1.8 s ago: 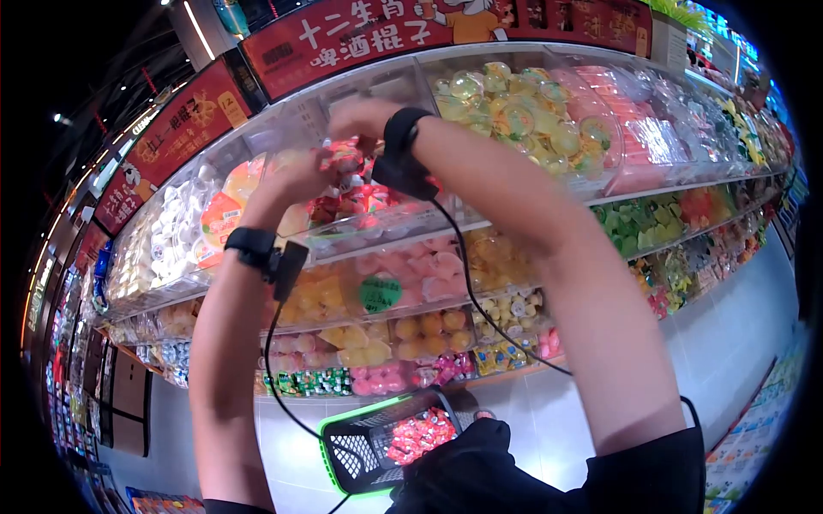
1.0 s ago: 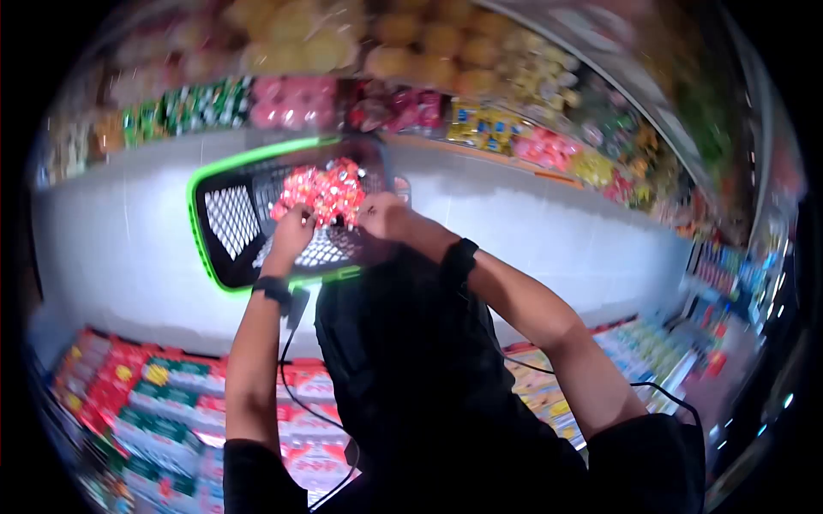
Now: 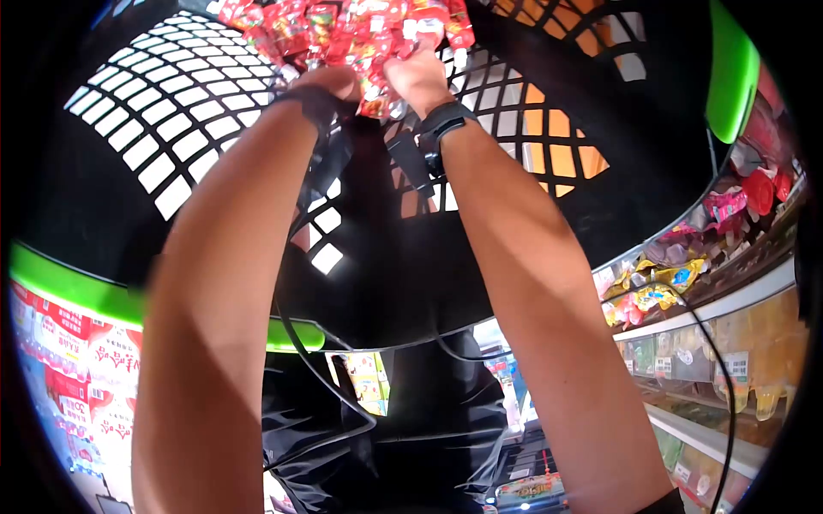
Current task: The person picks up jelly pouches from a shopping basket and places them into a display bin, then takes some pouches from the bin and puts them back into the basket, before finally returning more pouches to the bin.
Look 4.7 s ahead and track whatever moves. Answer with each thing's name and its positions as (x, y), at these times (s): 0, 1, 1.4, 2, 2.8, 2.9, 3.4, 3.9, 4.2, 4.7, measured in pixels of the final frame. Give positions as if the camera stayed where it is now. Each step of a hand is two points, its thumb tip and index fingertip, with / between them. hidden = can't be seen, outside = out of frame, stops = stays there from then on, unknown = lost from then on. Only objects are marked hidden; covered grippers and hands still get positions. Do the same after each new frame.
left hand: (350, 99)/(345, 95) outside/(442, 508) unknown
right hand: (392, 62)/(418, 55) outside/(476, 491) unknown

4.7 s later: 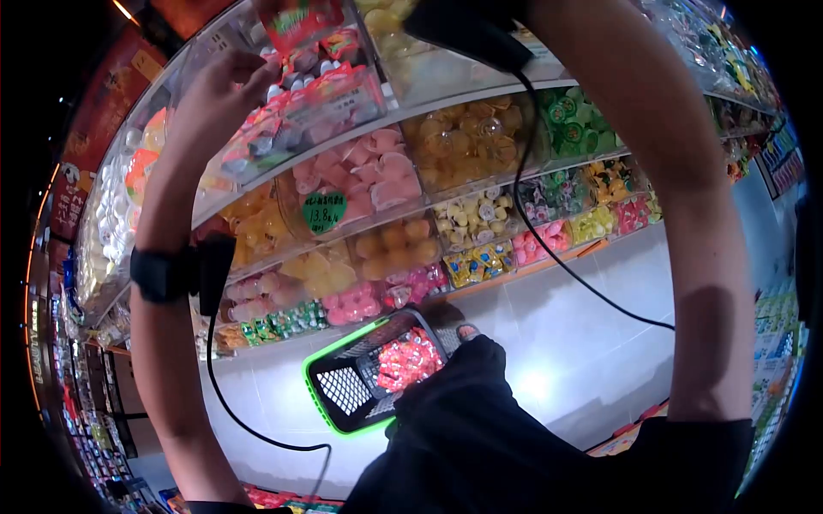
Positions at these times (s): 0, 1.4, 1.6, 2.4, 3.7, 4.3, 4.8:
red jelly pouch with white cap: hidden hidden hidden hidden (402, 363) (333, 381) (358, 397)
red jelly pouch with white cap: hidden hidden hidden hidden (411, 354) (340, 364) (383, 383)

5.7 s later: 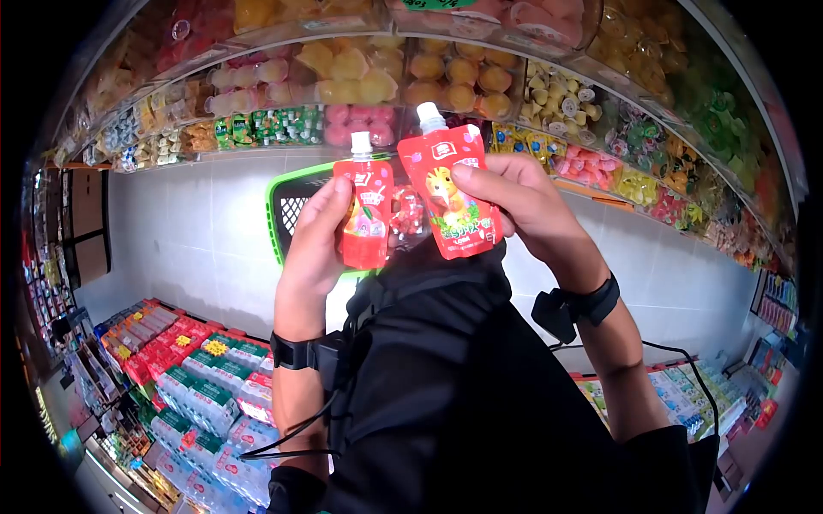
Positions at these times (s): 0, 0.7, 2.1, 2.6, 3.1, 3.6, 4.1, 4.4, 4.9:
red jelly pouch with white cap: (364, 211) (426, 220) hidden hidden hidden hidden hidden hidden hidden
red jelly pouch with white cap: (453, 188) (583, 182) hidden hidden hidden hidden hidden hidden hidden
left hand: (346, 179)/(375, 173) (415, 187)/(457, 211) unknown
right hand: (460, 168)/(453, 194) (593, 142)/(563, 191) unknown

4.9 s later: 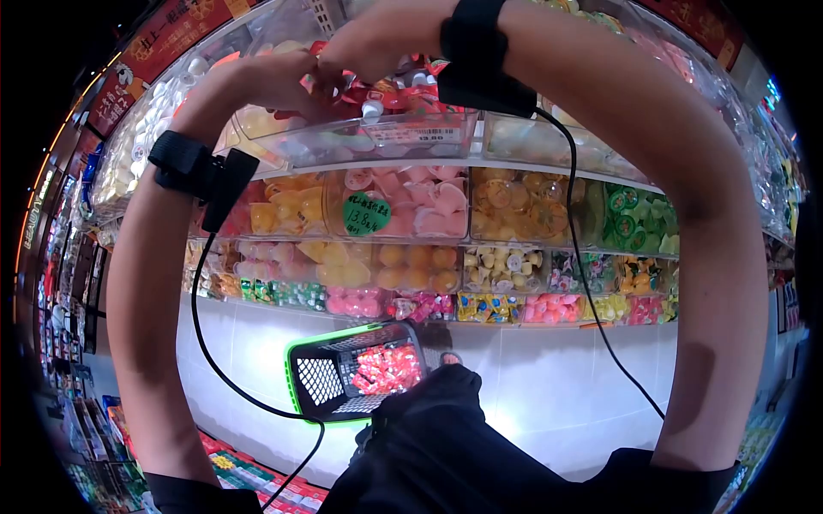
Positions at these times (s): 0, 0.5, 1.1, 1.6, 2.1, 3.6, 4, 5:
red jelly pouch with white cap: hidden hidden hidden hidden hidden (401, 373) (365, 374) (319, 357)
left hand: (317, 111)/(316, 94) (302, 106)/(309, 80) (301, 97)/(322, 76) (306, 98)/(320, 84) (273, 270)/(287, 260) (393, 378)/(394, 378) (352, 376)/(358, 377) (308, 346)/(317, 329)
right hand: (373, 74)/(368, 69) (368, 99)/(375, 89) (394, 85)/(414, 86) (379, 105)/(424, 101) (320, 215)/(321, 202) (406, 370)/(409, 366) (362, 368)/(368, 369) (332, 380)/(329, 336)

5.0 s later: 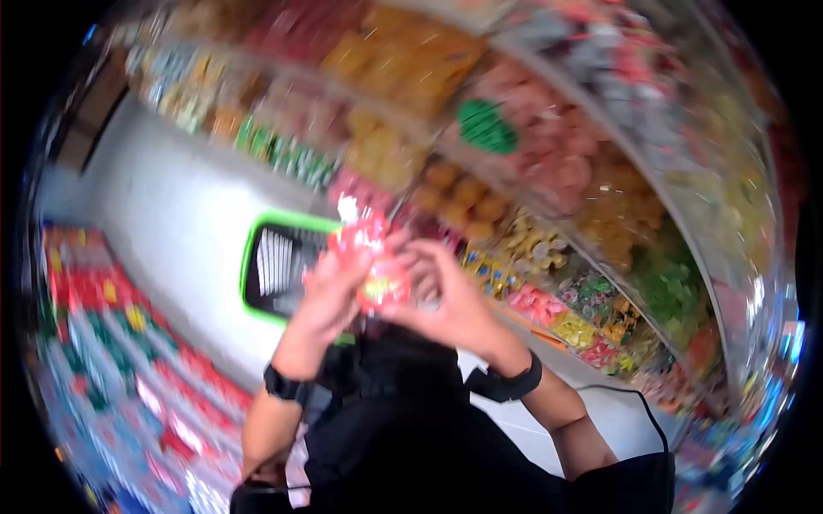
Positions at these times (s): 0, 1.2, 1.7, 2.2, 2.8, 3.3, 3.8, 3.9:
red jelly pouch with white cap: (378, 272) (684, 104) (680, 107) (677, 107) stops
left hand: (371, 251)/(384, 228) (677, 97)/(682, 98) (665, 90)/(675, 113) (658, 93)/(665, 113) (669, 94)/(670, 108) (672, 97)/(675, 114) (664, 93)/(665, 109) (661, 90)/(662, 106)
right hand: (389, 314)/(409, 249) (683, 96)/(663, 73) (685, 125)/(676, 95) (679, 110)/(677, 97) (680, 94)/(679, 99) (680, 106)/(679, 104) (680, 109)/(676, 91) (680, 105)/(678, 89)

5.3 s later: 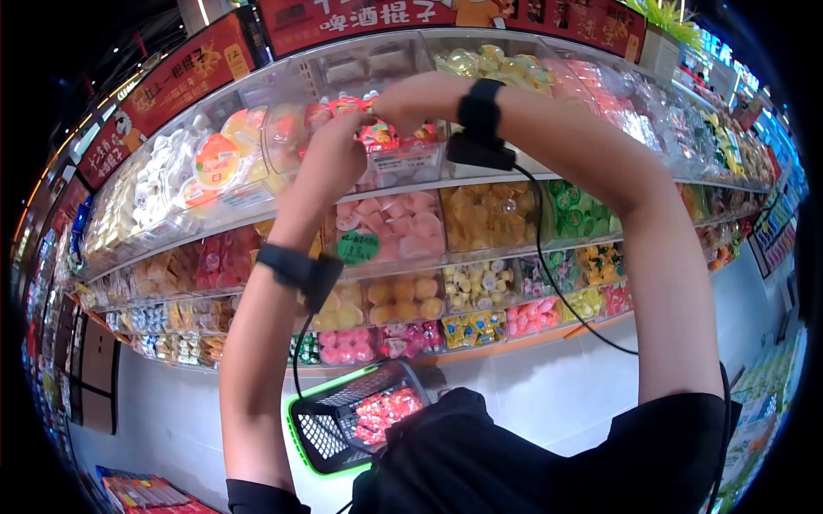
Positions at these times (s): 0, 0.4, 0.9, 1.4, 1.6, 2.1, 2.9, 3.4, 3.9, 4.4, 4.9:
red jelly pouch with white cap: hidden hidden hidden hidden hidden hidden hidden (397, 399) (362, 420) (362, 336) (340, 66)
left hand: (350, 145)/(369, 122) (337, 180)/(344, 142) (351, 181)/(354, 156) (362, 179)/(360, 153) (358, 176)/(365, 136) (345, 390)/(336, 366) (391, 408)/(389, 409) (396, 404)/(399, 402) (351, 418)/(356, 415) (337, 339)/(337, 329) (325, 90)/(318, 88)
right hand: (406, 128)/(397, 123) (403, 132)/(396, 139) (405, 141)/(402, 137) (389, 138)/(386, 133) (392, 160)/(389, 144) (397, 367)/(395, 360) (401, 401)/(399, 397) (390, 396)/(396, 398) (359, 413)/(360, 420) (381, 346)/(384, 332) (345, 48)/(351, 38)

